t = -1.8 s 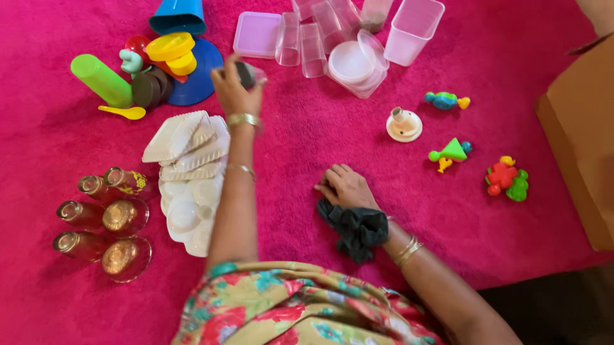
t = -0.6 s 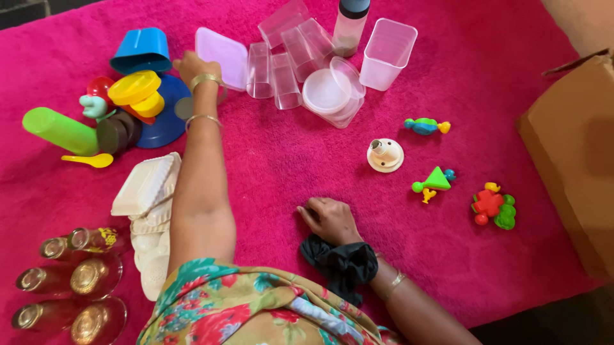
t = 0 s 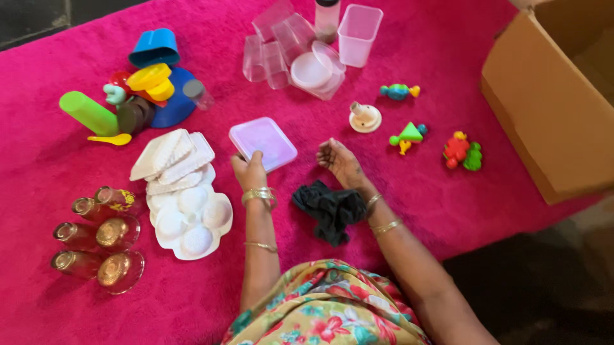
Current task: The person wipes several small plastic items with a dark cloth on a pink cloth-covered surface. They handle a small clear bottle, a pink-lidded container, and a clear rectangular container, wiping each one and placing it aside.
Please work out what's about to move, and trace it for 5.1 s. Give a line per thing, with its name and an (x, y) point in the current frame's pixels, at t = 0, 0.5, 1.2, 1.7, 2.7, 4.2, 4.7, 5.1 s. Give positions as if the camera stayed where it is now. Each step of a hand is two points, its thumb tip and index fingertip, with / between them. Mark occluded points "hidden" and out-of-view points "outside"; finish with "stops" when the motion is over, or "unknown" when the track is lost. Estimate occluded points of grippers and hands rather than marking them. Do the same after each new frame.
square lilac plastic lid: (263, 144) (331, 166) (342, 169) (336, 169) (330, 172) (330, 170) (334, 168) (343, 159)
black cloth: (329, 210) (372, 218) (321, 169) (342, 188) (338, 157) (348, 158) (337, 174) (380, 182)
left hand: (259, 152)/(249, 152) (319, 172)/(319, 167) (302, 163)/(324, 158) (301, 162)/(324, 157) (303, 162)/(325, 157) (292, 162)/(321, 155) (310, 161)/(318, 157) (340, 178)/(340, 160)
right hand: (327, 147)/(322, 151) (367, 217)/(370, 203) (319, 191)/(313, 170) (332, 207)/(332, 188) (333, 174)/(328, 161) (337, 173)/(334, 162) (336, 187)/(333, 178) (391, 160)/(390, 151)

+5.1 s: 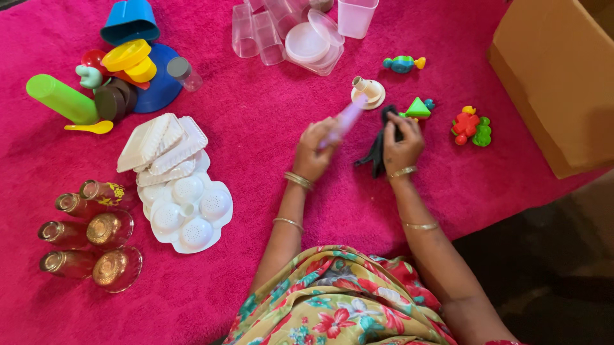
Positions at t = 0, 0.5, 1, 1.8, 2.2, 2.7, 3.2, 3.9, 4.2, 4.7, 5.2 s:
square lilac plastic lid: (343, 121) (340, 147) (339, 151) (342, 149) stops
black cloth: (381, 144) (363, 128) (332, 135) (336, 148) (337, 149) (348, 156) stops
white bulb holder: (368, 92) (368, 92) (368, 92) (368, 92) (368, 92) (368, 92) (365, 85) (433, 107) (463, 109) stops
blue-green toy with yellow tip: (402, 64) (402, 64) (402, 64) (402, 64) (402, 64) (402, 64) (402, 62) (457, 82) (470, 87) (494, 97) (494, 97)
small yellow toy piece: (410, 123) (410, 123) (410, 123) (410, 123) (410, 123) (410, 123) (410, 123) (449, 146) (472, 137) stops
red flower-shaped toy: (464, 125) (464, 125) (464, 125) (464, 125) (464, 125) (464, 125) (464, 125) (487, 131) (516, 140) (506, 140) (506, 140)
small green knobbed toy: (482, 132) (482, 132) (482, 132) (482, 132) (482, 132) (482, 132) (482, 132) (501, 143) (522, 158) (516, 157) (516, 157)
left hand: (340, 140)/(340, 123) (315, 142)/(314, 137) (311, 137)/(311, 135) (318, 138)/(317, 134) stops
right hand: (391, 122)/(390, 113) (342, 149)/(348, 130) (325, 158)/(320, 150) (336, 152)/(332, 148) (334, 153)/(331, 143) (338, 128)/(340, 112) (358, 78)/(372, 63) (429, 99)/(443, 92) (452, 96)/(481, 78) (442, 151)/(431, 138) (353, 157)/(355, 138)

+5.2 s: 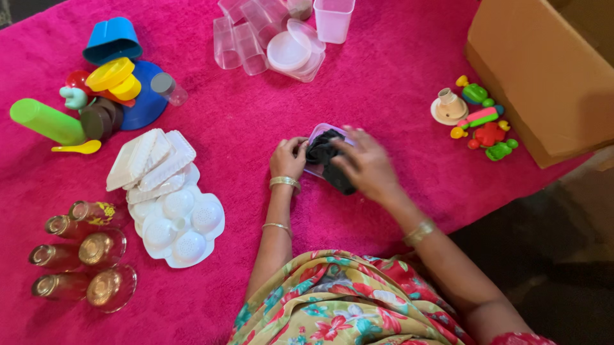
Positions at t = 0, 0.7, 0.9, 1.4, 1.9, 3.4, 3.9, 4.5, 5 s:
square lilac plastic lid: (330, 152) (335, 151) (328, 153) (328, 158) (339, 158) (336, 154) (337, 156) (342, 157) (335, 160)
black cloth: (331, 159) (312, 152) (324, 132) (334, 146) (330, 157) (342, 168) (334, 153) (329, 147) (343, 136)
right hand: (338, 163)/(338, 143) (318, 164)/(310, 160) (329, 143)/(320, 136) (333, 159)/(330, 151) (330, 161)/(334, 161) (338, 180)/(346, 181) (335, 162)/(335, 158) (329, 152)/(331, 151) (343, 139)/(342, 137)

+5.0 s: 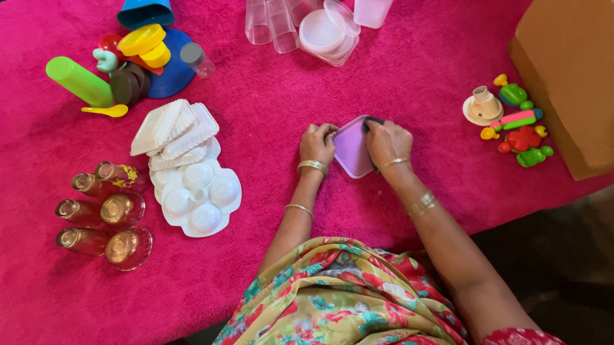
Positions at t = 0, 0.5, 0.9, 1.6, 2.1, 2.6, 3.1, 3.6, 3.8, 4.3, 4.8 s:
square lilac plastic lid: (359, 148) (362, 149) (359, 150) (362, 140) (364, 123) (355, 141) (357, 141) (367, 135) (357, 144) (368, 140) (364, 142)
black cloth: (371, 124) (360, 170) (375, 145) (347, 139) (408, 144) (370, 109) (376, 114) (348, 128) (365, 96) (339, 143) (359, 171)
left hand: (332, 134)/(335, 130) (333, 133)/(335, 130) (333, 135)/(337, 128) (353, 181)/(341, 125) (346, 127)/(348, 126) (325, 128)/(342, 128) (328, 126)/(344, 126) (328, 127)/(343, 127) (329, 127)/(344, 126) (317, 123)/(346, 126) (318, 122)/(348, 127)
right hand: (371, 127)/(369, 125) (350, 177)/(359, 179) (371, 150)/(376, 148) (347, 142)/(351, 139) (413, 131)/(416, 118) (363, 120)/(365, 111) (369, 121)/(374, 109) (344, 139)/(348, 129) (360, 105)/(364, 94) (331, 132)/(342, 130) (340, 152)/(347, 150)

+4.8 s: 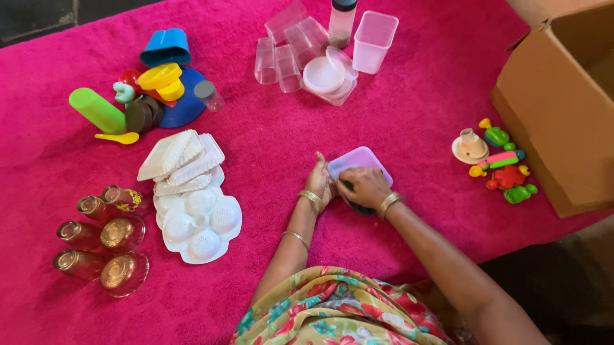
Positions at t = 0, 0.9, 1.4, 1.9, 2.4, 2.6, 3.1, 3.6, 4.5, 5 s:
square lilac plastic lid: (360, 172) (363, 158) (345, 159) (347, 158) stops
black cloth: (355, 198) (344, 179) (359, 169) (368, 175) (363, 172) (332, 166) (331, 153) (326, 154) (349, 152) (376, 160)
left hand: (317, 151)/(345, 157) (327, 149)/(349, 152) (319, 150)/(337, 150) (319, 150)/(339, 149) (320, 149)/(341, 150) (318, 147)/(341, 150) (312, 148)/(339, 148) (315, 151)/(337, 150) (330, 155)/(335, 147) (336, 154)/(341, 146)
right hand: (337, 179)/(343, 178) (342, 169)/(343, 156) (350, 157)/(349, 137) (372, 149)/(373, 135) (364, 156)/(364, 139) (339, 177)/(330, 163) (333, 168)/(330, 152) (336, 170)/(332, 153) (356, 171)/(345, 152) (369, 142)/(379, 135)

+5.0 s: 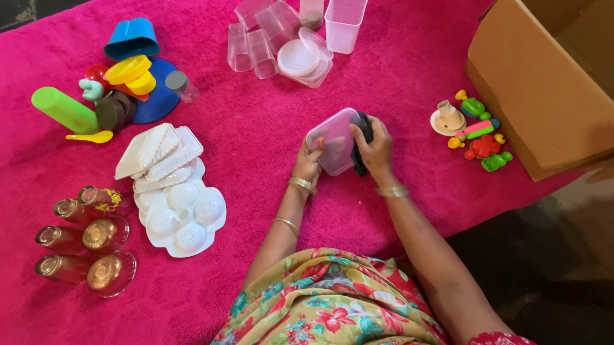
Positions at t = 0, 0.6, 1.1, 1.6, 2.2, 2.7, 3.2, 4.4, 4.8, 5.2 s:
square lilac plastic lid: (336, 141) (322, 156) (321, 151) (330, 153) (326, 153) (331, 153) (330, 148) (332, 149) (332, 154) (331, 154)
black cloth: (362, 144) (306, 164) (327, 136) (328, 144) (340, 145) (346, 184) (347, 184) (364, 173) (343, 167) (343, 166)
left hand: (322, 141)/(326, 133) (287, 139)/(312, 129) (312, 144)/(312, 127) (323, 161)/(324, 145) (328, 161)/(327, 136) (329, 160)/(328, 139) (326, 156)/(320, 126) (310, 141)/(323, 125) (335, 160)/(331, 136) (333, 162)/(330, 135)
right hand: (353, 127)/(363, 119) (308, 177)/(304, 160) (328, 150)/(325, 131) (323, 153)/(315, 138) (341, 143)/(334, 129) (346, 163)/(353, 161) (318, 182)/(319, 176) (327, 147)/(324, 137) (340, 137)/(339, 131) (340, 136)/(340, 129)

